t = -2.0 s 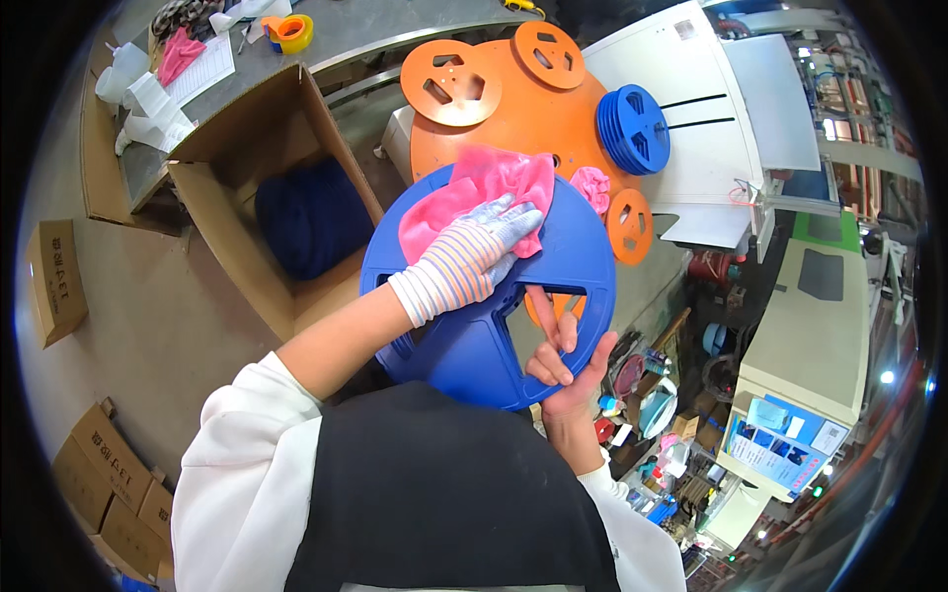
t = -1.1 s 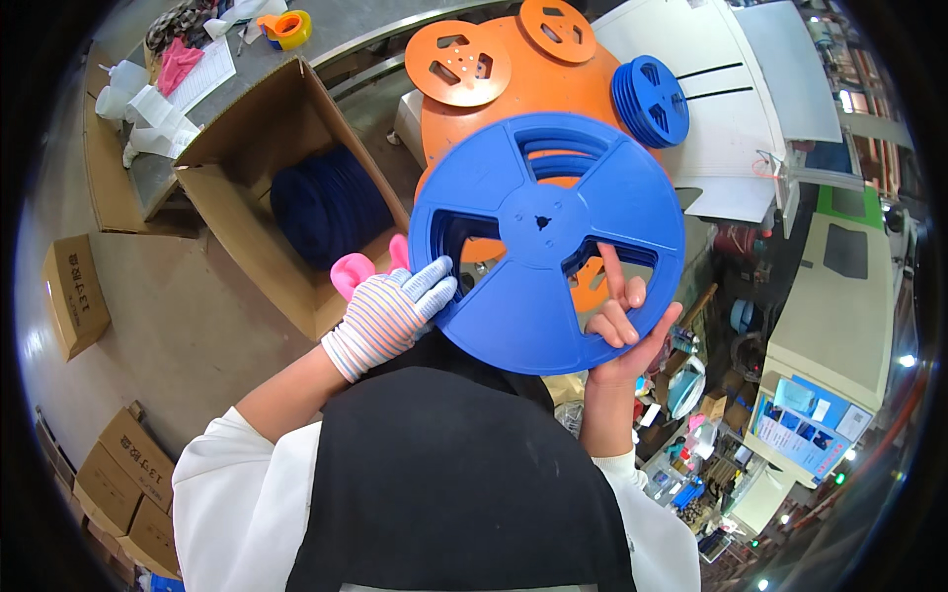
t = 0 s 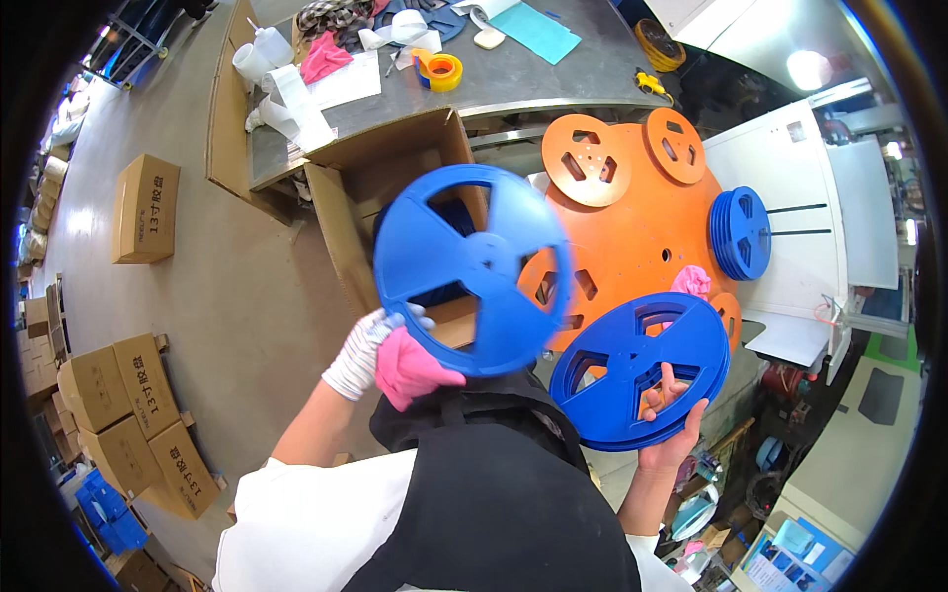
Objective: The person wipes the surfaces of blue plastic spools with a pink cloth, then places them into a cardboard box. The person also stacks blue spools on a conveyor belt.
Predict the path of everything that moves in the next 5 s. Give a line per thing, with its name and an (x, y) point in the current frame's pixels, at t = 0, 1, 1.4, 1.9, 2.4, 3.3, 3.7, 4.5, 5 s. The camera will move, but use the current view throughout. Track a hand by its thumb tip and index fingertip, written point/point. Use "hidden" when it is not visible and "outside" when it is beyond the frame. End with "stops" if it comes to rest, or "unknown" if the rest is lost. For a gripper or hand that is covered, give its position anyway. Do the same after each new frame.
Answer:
pink cloth: (409, 370) (480, 252) (551, 288) (608, 352) (519, 381) (465, 381) (446, 370) (390, 327) (460, 268)
blue plastic spool: (640, 363) (625, 350) (599, 362) (609, 364) (626, 367) (581, 304) (552, 273) (388, 245) hidden
blue plastic spool: hidden hidden hidden hidden hidden (684, 384) (652, 373) (658, 337) (621, 343)
left hand: (403, 316)/(418, 311) (478, 280)/(480, 244) (591, 342)/(602, 323) (612, 401)/(636, 382) (507, 427)/(527, 422) (478, 340)/(491, 336) (449, 320)/(463, 318) (391, 293)/(391, 283) (425, 235)/(440, 220)
right hand: (707, 396)/(678, 380) (719, 435)/(685, 441) (704, 441)/(663, 446) (701, 439)/(658, 446) (706, 432)/(679, 435) (695, 394)/(681, 388) (713, 391)/(675, 386) (728, 418)/(704, 425) (707, 417)/(679, 428)

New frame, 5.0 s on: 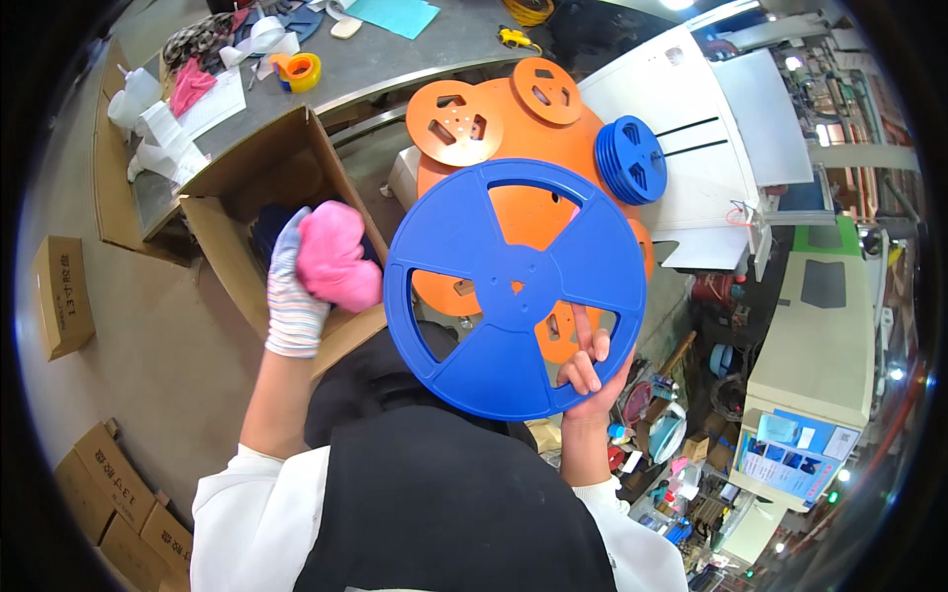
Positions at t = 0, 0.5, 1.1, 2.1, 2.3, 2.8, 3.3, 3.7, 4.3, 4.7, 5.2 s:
pink cloth: (338, 256) (466, 290) (511, 257) (430, 288) (419, 343) (406, 344) (399, 349) (382, 347) (351, 333) (433, 263) (404, 233)
blue plastic spool: (517, 289) (487, 309) (462, 318) (520, 275) (511, 288) (499, 284) (491, 288) (470, 277) (470, 268) (482, 271) (482, 293)
left hand: (296, 233)/(309, 215) (477, 360)/(508, 316) (515, 336)/(558, 311) (421, 346)/(446, 318) (411, 331)/(416, 290) (389, 328)/(397, 286) (381, 333)/(391, 288) (361, 334)/(370, 287) (338, 305)/(341, 268) (461, 337)/(476, 287) (437, 332)/(464, 291)
right hand: (632, 340)/(603, 358) (600, 350)/(563, 375) (590, 348)/(557, 375) (649, 304)/(608, 297) (643, 303)/(618, 279) (631, 322)/(614, 297) (628, 324)/(608, 294) (613, 303)/(590, 279) (532, 270)/(442, 260) (517, 273)/(444, 259) (523, 296)/(460, 276)

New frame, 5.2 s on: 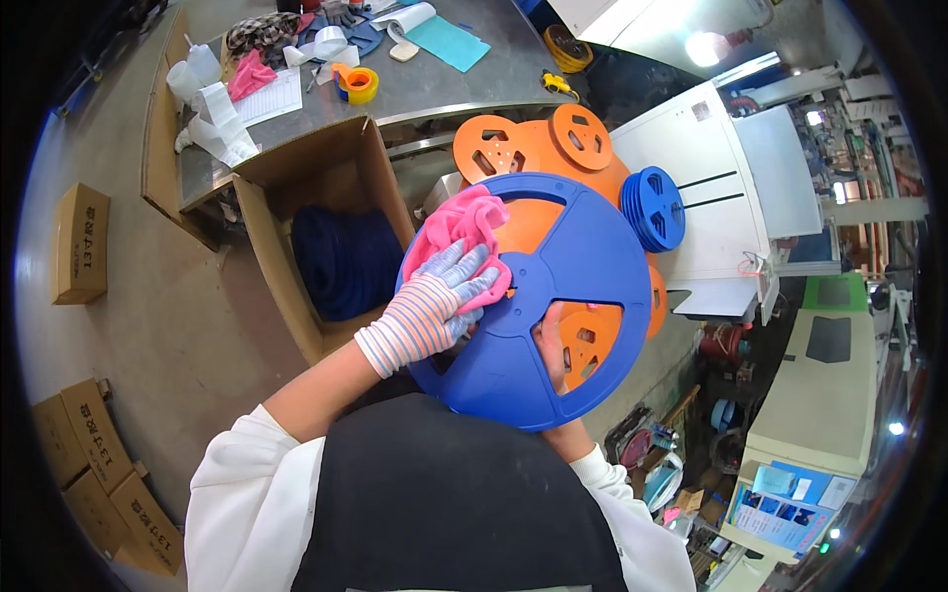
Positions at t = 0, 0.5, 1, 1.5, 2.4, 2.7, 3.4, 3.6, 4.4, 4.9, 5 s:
pink cloth: (459, 237) (499, 254) (352, 298) (365, 373) (355, 314) (338, 309) (347, 359) (346, 344) (346, 347) (353, 350) (353, 351)
blue plastic spool: (521, 297) (507, 298) (516, 267) (401, 245) (309, 258) hidden hidden hidden hidden hidden hidden
large stack of blue spools: (344, 262) (344, 262) (344, 262) (344, 262) (354, 253) (335, 251) (321, 274) stops
left hand: (475, 330)/(505, 295) (468, 335)/(500, 295) (350, 263)/(359, 245) (337, 315)/(337, 300) (344, 289)/(326, 281) (326, 282)/(309, 266) (344, 320)/(328, 303) (339, 302)/(321, 286) (323, 311)/(313, 307) (331, 313)/(321, 309) (331, 316)/(322, 313)
right hand: (558, 303)/(504, 280) (560, 306)/(496, 284) (574, 269)/(503, 247) (444, 228)/(390, 242) (350, 228)/(363, 210) (335, 275)/(338, 251) (349, 296)/(361, 261) (339, 296)/(353, 256) (341, 289)/(353, 257) (354, 281)/(368, 254) (356, 282)/(370, 255)

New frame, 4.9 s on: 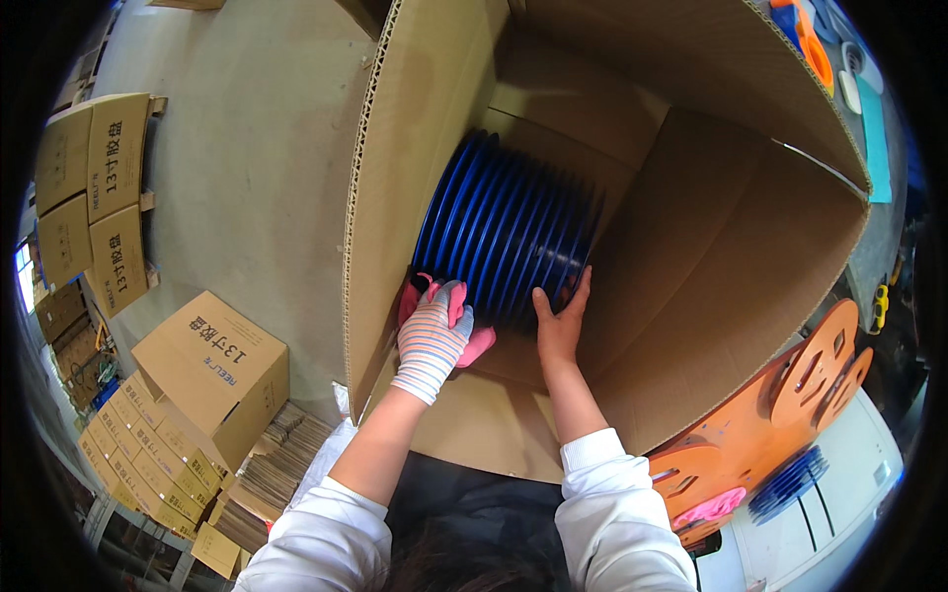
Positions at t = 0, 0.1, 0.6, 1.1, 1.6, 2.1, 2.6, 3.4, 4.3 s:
pink cloth: (450, 318) (449, 318) (449, 401) (683, 484) stops
large stack of blue spools: (507, 229) (505, 230) (517, 287) stops
blue plastic spools: hidden hidden hidden hidden hidden hidden hidden (779, 558) (790, 514)
left hand: (462, 308)/(453, 286) (458, 311)/(450, 290) (477, 426)/(487, 384) (531, 528)/(557, 483) outside/(533, 579) outside outside outside/(595, 577) (577, 564)/(581, 553)
right hand: (536, 290)/(588, 268) (537, 293)/(589, 270) (484, 454)/(524, 382) (617, 585)/(617, 560) (488, 585)/(493, 569) (482, 591)/(486, 584) (509, 576)/(510, 569) (636, 558)/(638, 550) (759, 504)/(772, 498)

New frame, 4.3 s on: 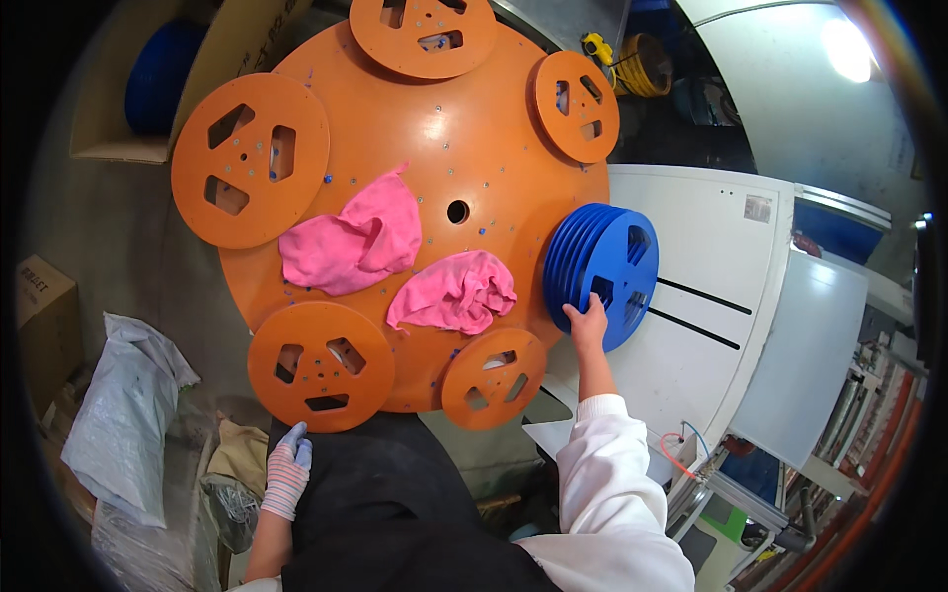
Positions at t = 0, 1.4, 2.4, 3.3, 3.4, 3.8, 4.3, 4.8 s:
blue plastic spools: (618, 277) (443, 392) (269, 370) (263, 355) (256, 349) (276, 376) (295, 345) (280, 382)
blue plastic spools: hidden hidden (618, 284) (604, 339) (579, 349) (481, 389) (587, 397) (643, 287)
left hand: (302, 444)/(301, 425) (331, 400)/(295, 346) (233, 441)/(218, 415) (233, 423)/(228, 401) (228, 418)/(223, 395) (254, 417)/(253, 376) (229, 397)/(212, 370) (225, 430)/(202, 396)
right hand: (566, 306)/(585, 294) (573, 435)/(532, 427) (562, 283)/(585, 279) (667, 406)/(659, 394) (659, 414)/(648, 400) (585, 431)/(569, 416) (616, 432)/(586, 403) (589, 287)/(602, 285)

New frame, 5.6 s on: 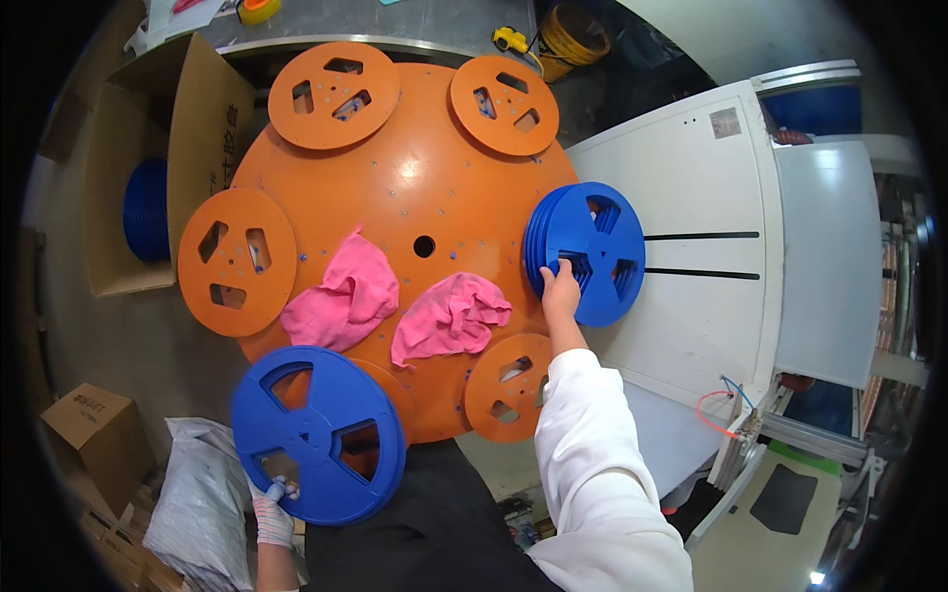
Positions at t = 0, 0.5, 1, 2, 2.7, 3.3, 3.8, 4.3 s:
blue plastic spools: (314, 435) (310, 421) (406, 477) outside outside hidden hidden hidden
blue plastic spools: (595, 253) (587, 279) (587, 279) (587, 279) (587, 279) hidden hidden hidden
left hand: (282, 485)/(256, 462) (269, 470)/(254, 449) (318, 481)/(309, 444) (400, 535)/(401, 513) (402, 537)/(408, 524) (464, 499)/(462, 493) (517, 581)/(519, 575) outside
right hand: (543, 267)/(560, 262) (461, 342)/(494, 320) (494, 525)/(467, 502) outside outside outside outside outside

